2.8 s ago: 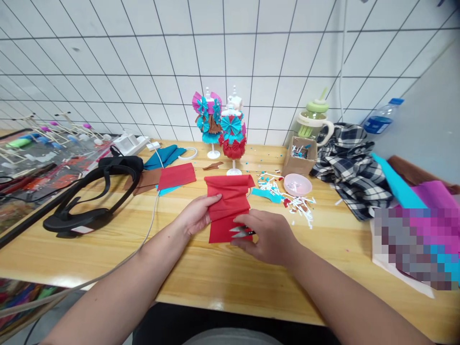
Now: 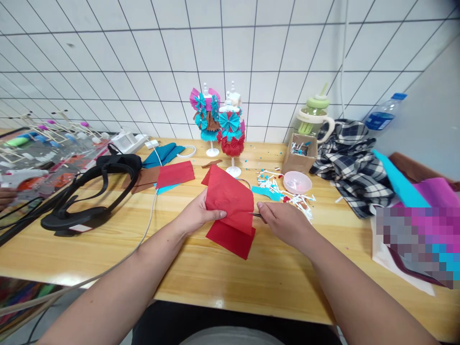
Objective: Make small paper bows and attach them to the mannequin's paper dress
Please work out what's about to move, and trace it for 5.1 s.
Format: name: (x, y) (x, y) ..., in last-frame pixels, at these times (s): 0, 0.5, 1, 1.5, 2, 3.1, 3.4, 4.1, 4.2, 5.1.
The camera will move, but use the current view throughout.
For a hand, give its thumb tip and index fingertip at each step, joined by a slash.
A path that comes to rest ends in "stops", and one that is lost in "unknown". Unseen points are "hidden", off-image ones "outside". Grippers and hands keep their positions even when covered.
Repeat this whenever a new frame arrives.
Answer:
red paper sheet: (230, 205) (230, 206) (231, 206) (232, 208) (231, 210) (230, 214) stops
small black thread snips: (257, 216) (257, 214) (257, 216) (255, 216) (254, 213) (251, 215) (248, 213) (248, 215) stops
left hand: (229, 215)/(229, 193) (228, 215)/(229, 191) (229, 215)/(229, 190) (230, 217)/(230, 189) (232, 218)/(239, 207) (233, 212)/(235, 201) (232, 209)/(233, 198) (232, 210)/(234, 201) stops
right hand: (259, 204)/(265, 223) (259, 204)/(264, 221) (259, 204)/(264, 223) (258, 206)/(261, 222) (259, 204)/(261, 218) (256, 205)/(259, 221) (253, 209)/(255, 227) (251, 212)/(258, 229) (251, 213)/(258, 229) (251, 213)/(254, 228)

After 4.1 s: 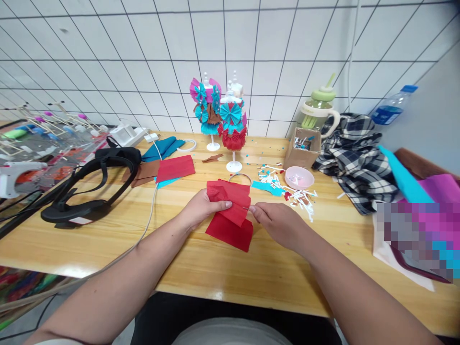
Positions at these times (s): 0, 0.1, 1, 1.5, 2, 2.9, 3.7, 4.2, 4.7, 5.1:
left hand: (233, 205)/(235, 195) (233, 205)/(234, 195) (234, 207)/(236, 196) (235, 206)/(236, 196) (236, 208)/(236, 197) (237, 208)/(238, 198) (239, 210)/(240, 199) (241, 211)/(242, 198) (236, 206)/(237, 197) (237, 207)/(238, 197)
right hand: (252, 207)/(258, 223) (252, 207)/(259, 223) (252, 207)/(254, 223) (251, 207)/(255, 222) (250, 208)/(256, 222) (248, 209)/(255, 222) (247, 209)/(253, 221) (246, 209)/(252, 220) (247, 207)/(253, 219) (250, 208)/(254, 214)

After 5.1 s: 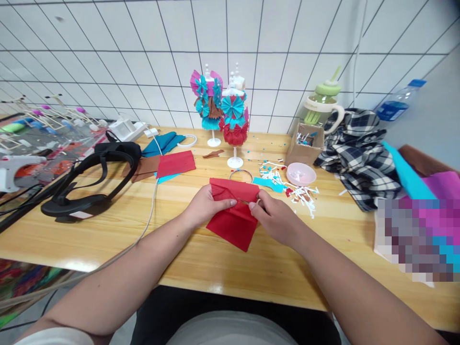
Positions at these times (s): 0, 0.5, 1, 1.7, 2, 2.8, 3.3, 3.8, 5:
left hand: (239, 203)/(239, 193) (236, 200)/(236, 187) (237, 204)/(235, 189) (238, 204)/(236, 188) (238, 204)/(235, 187) (240, 205)/(235, 182) (239, 204)/(235, 178) (239, 202)/(234, 174) (238, 200)/(231, 172)

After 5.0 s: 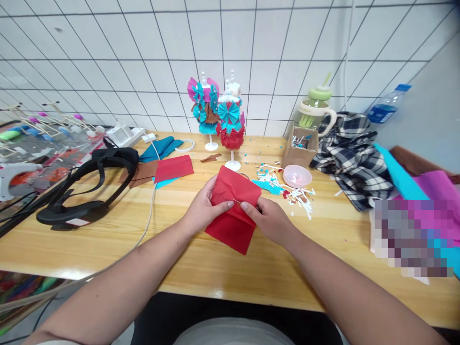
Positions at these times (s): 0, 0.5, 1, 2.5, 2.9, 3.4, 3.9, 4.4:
left hand: (236, 203)/(229, 176) (235, 201)/(227, 175) (236, 202)/(227, 174) (242, 210)/(237, 181) (242, 211)/(238, 184) (241, 212)/(239, 191) (241, 214)/(239, 192) (234, 206)/(235, 179)

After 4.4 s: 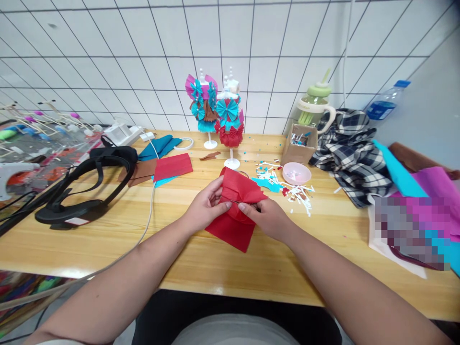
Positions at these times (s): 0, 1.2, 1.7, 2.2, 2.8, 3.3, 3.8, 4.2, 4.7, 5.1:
left hand: (234, 203)/(234, 177) (234, 205)/(237, 183) (234, 203)/(236, 182) (235, 203)/(237, 181) (235, 208)/(239, 189) (235, 211)/(237, 196) (237, 212)/(239, 200) stops

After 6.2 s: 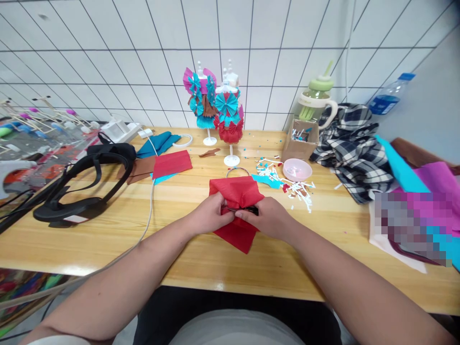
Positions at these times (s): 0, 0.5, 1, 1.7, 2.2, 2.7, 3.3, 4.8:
red paper sheet: (236, 206) (236, 206) (233, 190) (224, 204) (228, 219) (228, 207) (231, 195) (234, 195)
small black thread snips: (252, 210) (252, 210) (260, 191) (245, 208) (249, 201) (257, 189) (258, 184) (265, 194)
crumpled red paper piece: hidden hidden (231, 234) (174, 158) stops
left hand: (237, 217)/(243, 204) (238, 216)/(244, 204) (228, 231)/(240, 220) (200, 181)/(201, 169) (228, 215)/(225, 201) (228, 191)/(221, 196) (230, 191)/(232, 187) (219, 197)/(223, 204)
right hand: (237, 212)/(246, 217) (239, 210)/(248, 218) (247, 193)/(251, 190) (241, 212)/(238, 211) (249, 207)/(249, 204) (247, 192)/(246, 196) (248, 188)/(249, 190) (255, 185)/(255, 188)

